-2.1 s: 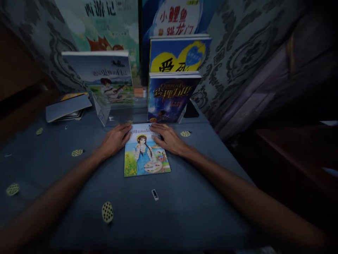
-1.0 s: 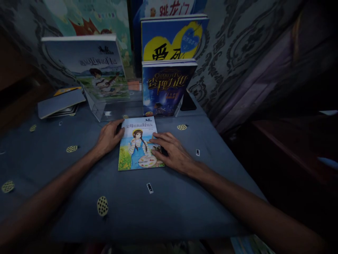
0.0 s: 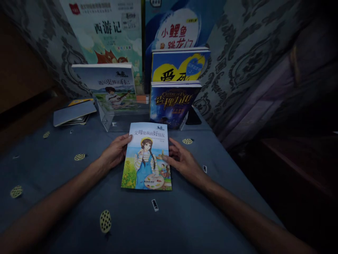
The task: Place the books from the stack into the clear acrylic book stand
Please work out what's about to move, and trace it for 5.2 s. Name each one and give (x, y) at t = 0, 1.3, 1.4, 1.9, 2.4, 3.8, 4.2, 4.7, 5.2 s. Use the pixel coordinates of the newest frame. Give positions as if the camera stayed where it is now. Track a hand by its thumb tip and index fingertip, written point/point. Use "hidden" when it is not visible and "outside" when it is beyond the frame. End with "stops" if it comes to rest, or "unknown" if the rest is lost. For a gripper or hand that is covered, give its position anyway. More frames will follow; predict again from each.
book with straw-hat girl cover: (147, 154) (131, 169) (131, 169) (131, 164) (132, 164) (135, 158) stops
left hand: (135, 136)/(137, 136) (130, 139)/(133, 135) (131, 142)/(134, 137) (149, 175)/(148, 163) (148, 171)/(146, 168) (148, 172)/(159, 167) (146, 192)/(162, 184) (146, 194)/(160, 185) (143, 180)/(152, 167)
right hand: (161, 156)/(163, 138) (166, 149)/(166, 157) (168, 147)/(167, 153) (172, 147)/(167, 144) (171, 150)/(163, 144) (155, 140)/(150, 135) (155, 142)/(149, 137) (155, 161)/(146, 157) (154, 160)/(145, 158)

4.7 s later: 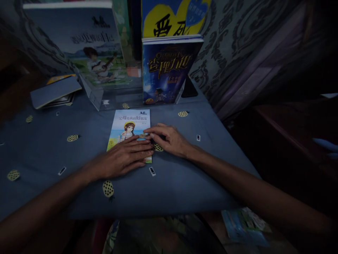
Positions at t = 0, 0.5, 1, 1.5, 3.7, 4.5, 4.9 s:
book with straw-hat girl cover: (130, 134) (129, 132) (130, 134) (130, 135) (123, 121) (104, 98) (75, 33)
left hand: (145, 163)/(157, 154) (141, 152)/(149, 140) (119, 122)/(120, 113) (118, 122)/(117, 113) (91, 113)/(108, 122) (80, 83)/(87, 83) outside
right hand: (151, 133)/(142, 131) (151, 133)/(141, 132) (136, 129)/(131, 119) (139, 131)/(140, 115) (145, 123)/(136, 109) (123, 96)/(120, 85) (96, 19)/(94, 7)

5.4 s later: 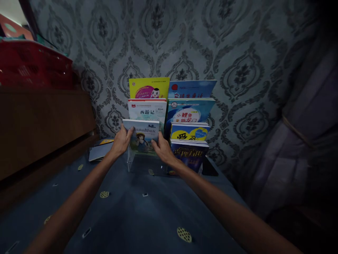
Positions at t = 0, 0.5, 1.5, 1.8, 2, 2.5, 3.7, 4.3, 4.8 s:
left hand: (132, 127)/(129, 126) (132, 133)/(132, 134) (131, 130)/(132, 133) (131, 130)/(132, 133) (130, 129)/(131, 134) (129, 129)/(131, 134) (130, 132)/(131, 135) (127, 135)/(127, 133) (139, 159)/(145, 159)
right hand: (152, 140)/(152, 137) (155, 145)/(156, 135) (160, 145)/(156, 138) (160, 143)/(156, 138) (159, 142)/(156, 138) (157, 140)/(156, 138) (158, 148)/(157, 139) (159, 156)/(156, 144) (152, 177)/(144, 169)

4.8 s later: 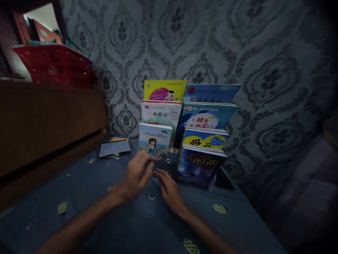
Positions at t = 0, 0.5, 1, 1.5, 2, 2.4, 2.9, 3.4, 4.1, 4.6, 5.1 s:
plain gray-blue notebook: (115, 147) (115, 147) (116, 146) (113, 149) (109, 179) (141, 212) (162, 230) (162, 220) stops
left hand: (151, 161)/(156, 161) (135, 174)/(143, 168) (116, 155)/(116, 150) (108, 156)/(111, 156) (96, 190)/(107, 186) (127, 239)/(146, 224) (182, 234)/(188, 236) (158, 191)/(157, 190) (172, 199)/(178, 194) (150, 190)/(151, 186) (147, 196)/(150, 193)
right hand: (160, 180)/(153, 171) (155, 194)/(149, 188) (156, 196)/(148, 192) (155, 196)/(148, 193) (156, 202)/(147, 200) (166, 203)/(157, 197) (187, 209)/(181, 202) (181, 209)/(173, 200) (179, 208)/(173, 199) (179, 210)/(172, 199) (177, 202)/(171, 193)

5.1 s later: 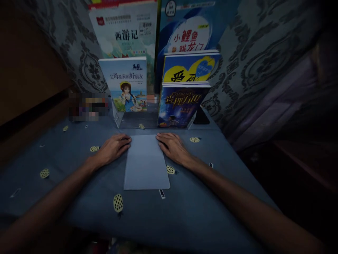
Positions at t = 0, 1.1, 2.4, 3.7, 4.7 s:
plain gray-blue notebook: (146, 160) (146, 160) (148, 157) (137, 152) (136, 154)
left hand: (130, 145)/(133, 142) (148, 148)/(154, 142) (155, 190)/(159, 174) (151, 158)/(149, 154) (149, 151)/(148, 152)
right hand: (159, 143)/(154, 138) (166, 137)/(159, 128) (157, 159)/(156, 147) (164, 150)/(160, 157) (161, 156)/(153, 150)

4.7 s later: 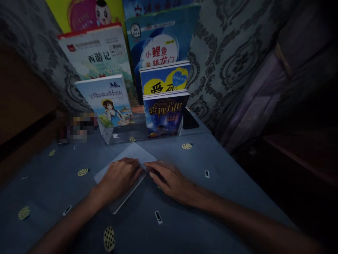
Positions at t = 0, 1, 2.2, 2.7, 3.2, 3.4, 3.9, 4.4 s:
plain gray-blue notebook: (125, 174) (135, 162) (134, 165) (134, 164) (135, 163) (135, 162) (136, 160) (132, 159)
left hand: (139, 168)/(139, 168) (142, 177)/(140, 170) (125, 155)/(126, 148) (120, 146)/(118, 140) (125, 159)/(130, 147) (121, 157)/(130, 142) (116, 158)/(127, 146) (119, 156)/(125, 149)
right hand: (151, 172)/(142, 167) (146, 154)/(142, 146) (146, 190)/(145, 156) (145, 190)/(143, 156) (146, 178)/(146, 150) (145, 164)/(146, 143) (152, 163)/(153, 170) (155, 161)/(143, 158)

